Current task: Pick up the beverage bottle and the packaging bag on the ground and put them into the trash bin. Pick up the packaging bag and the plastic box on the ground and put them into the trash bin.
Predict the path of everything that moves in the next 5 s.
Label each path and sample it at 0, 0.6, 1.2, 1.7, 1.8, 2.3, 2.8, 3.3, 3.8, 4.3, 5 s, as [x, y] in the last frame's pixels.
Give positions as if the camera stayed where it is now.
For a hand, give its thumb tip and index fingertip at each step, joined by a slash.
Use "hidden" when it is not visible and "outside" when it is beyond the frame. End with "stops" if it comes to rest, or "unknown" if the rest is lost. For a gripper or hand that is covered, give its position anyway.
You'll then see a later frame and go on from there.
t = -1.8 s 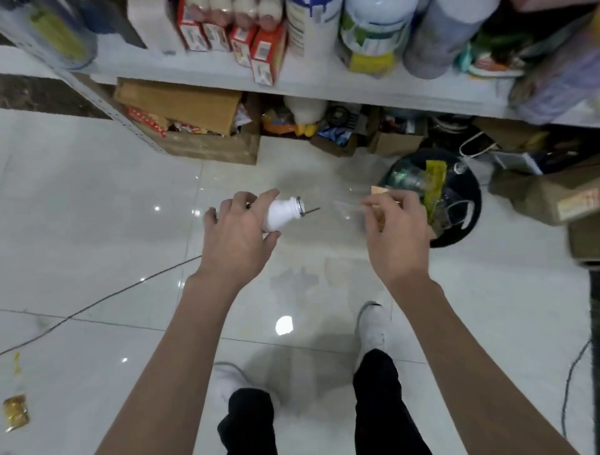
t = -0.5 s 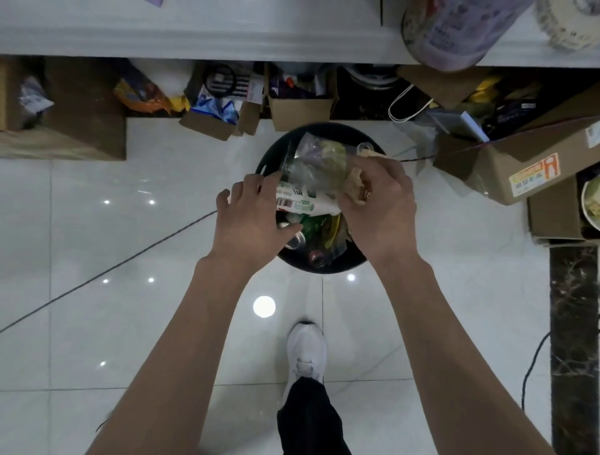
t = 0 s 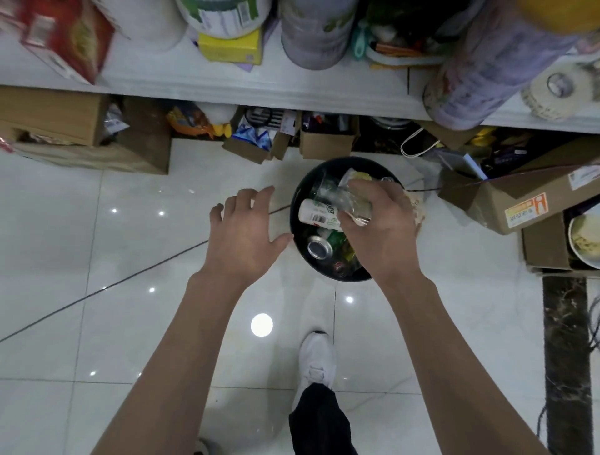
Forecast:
left hand: [290, 232]/[268, 185] [11, 339]/outside outside outside outside outside outside outside outside outside outside
right hand: [343, 214]/[349, 184] [63, 290]/[59, 245] outside outside outside outside outside outside outside outside outside

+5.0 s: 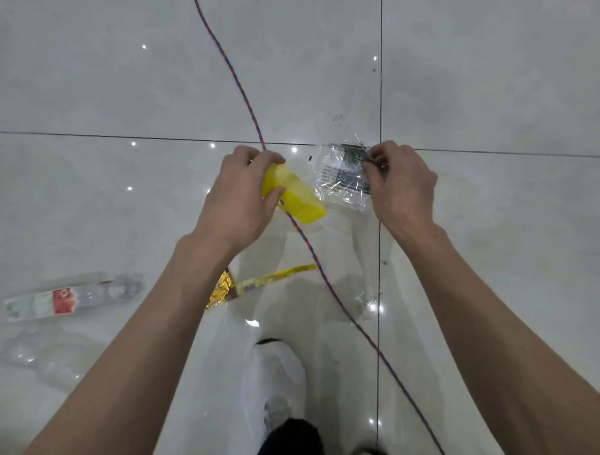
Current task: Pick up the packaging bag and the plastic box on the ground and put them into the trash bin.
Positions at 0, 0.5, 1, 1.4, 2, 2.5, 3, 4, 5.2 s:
clear bag with dark label: [345, 174] outside hidden hidden hidden hidden hidden hidden hidden

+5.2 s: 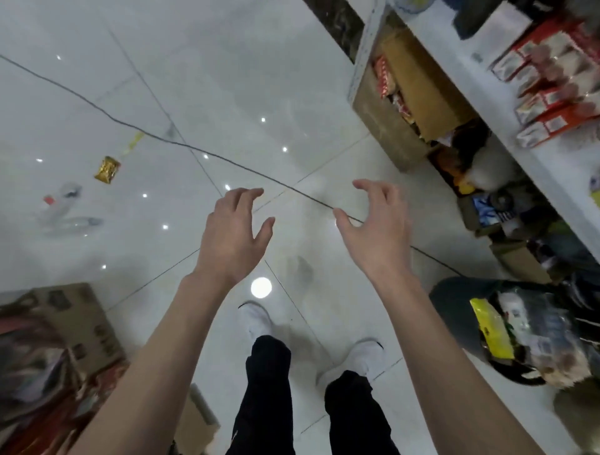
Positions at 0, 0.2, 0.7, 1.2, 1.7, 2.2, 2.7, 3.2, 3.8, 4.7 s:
long yellow wrapper strip: [133, 143] [133, 143] [133, 143] [133, 143] [133, 143] [133, 143] [129, 145] [128, 140] [85, 97] outside
small clear wrapper: [171, 131] [171, 131] [171, 131] [171, 131] [171, 131] [171, 131] [169, 133] [161, 127] [131, 93] [202, 3]
left hand: [270, 220]/[259, 192] [172, 204]/[159, 181] [24, 171]/[6, 159] [36, 143]/[20, 140] [105, 158]/[91, 153] [120, 165]/[107, 160] [119, 162]/[117, 161] [117, 157]/[114, 158] [69, 117]/[68, 119] outside
right hand: [338, 208]/[355, 182] [233, 186]/[245, 159] [100, 139]/[105, 112] [94, 110]/[94, 90] [145, 132]/[144, 118] [159, 139]/[158, 130] [164, 133]/[160, 128] [153, 128]/[148, 124] [115, 90]/[111, 84] outside

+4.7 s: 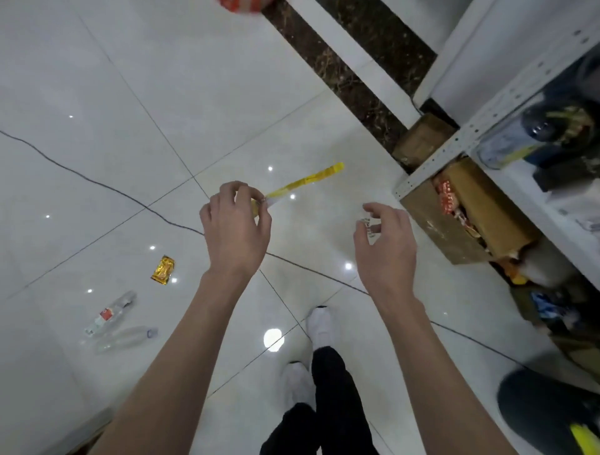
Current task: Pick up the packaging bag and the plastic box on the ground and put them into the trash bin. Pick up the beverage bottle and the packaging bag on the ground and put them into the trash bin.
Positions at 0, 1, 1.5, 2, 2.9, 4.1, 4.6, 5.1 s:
long yellow wrapper strip: [303, 182] outside outside outside outside stops
small clear wrapper: [371, 227] outside outside outside hidden hidden hidden hidden
left hand: [260, 206]/[258, 202] outside outside outside outside [250, 376]/[238, 353] [107, 354]/[94, 341] [79, 330]/[63, 326]
right hand: [361, 224]/[364, 207] outside outside outside outside [318, 369]/[320, 338] [148, 304]/[140, 278] [120, 279]/[112, 263]

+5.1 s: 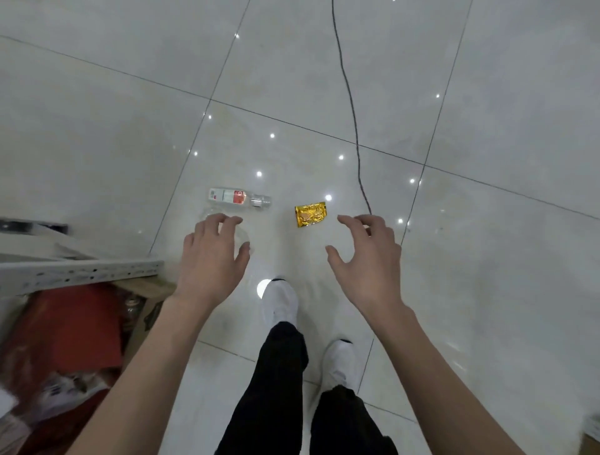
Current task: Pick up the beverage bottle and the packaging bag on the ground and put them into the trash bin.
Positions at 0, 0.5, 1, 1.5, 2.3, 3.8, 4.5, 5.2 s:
gold foil packet: [310, 214] [310, 214] [306, 212] [303, 211] [387, 191] hidden outside outside
clear bottle with red and white label: [240, 197] [240, 197] [238, 195] [248, 195] [275, 168] outside outside outside
left hand: [244, 245]/[235, 222] [245, 208]/[241, 188] [246, 206]/[247, 190] [254, 204]/[256, 187] [282, 195]/[293, 154] outside outside outside
right hand: [332, 247]/[341, 219] [304, 219]/[307, 203] [296, 221]/[299, 209] [314, 224]/[303, 212] [383, 197]/[380, 176] unknown

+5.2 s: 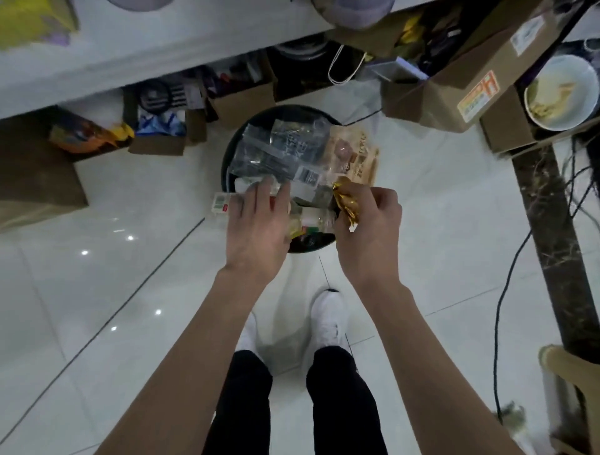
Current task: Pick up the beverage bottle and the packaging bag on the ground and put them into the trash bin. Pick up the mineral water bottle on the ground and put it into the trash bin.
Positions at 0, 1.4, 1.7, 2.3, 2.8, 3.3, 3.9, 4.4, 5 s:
gold foil packet: [346, 205] [335, 207] [331, 209] [331, 209] [331, 209] hidden hidden hidden hidden
clear bottle with red and white label: [274, 212] [291, 198] [288, 199] [288, 199] [288, 199] hidden hidden hidden hidden
left hand: [280, 241]/[281, 186] [292, 214]/[283, 176] [286, 218]/[278, 182] [210, 251]/[183, 203] outside outside outside outside outside
right hand: [345, 213]/[341, 184] [318, 213]/[353, 181] [316, 214]/[348, 184] [280, 199]/[301, 135] outside outside outside outside outside

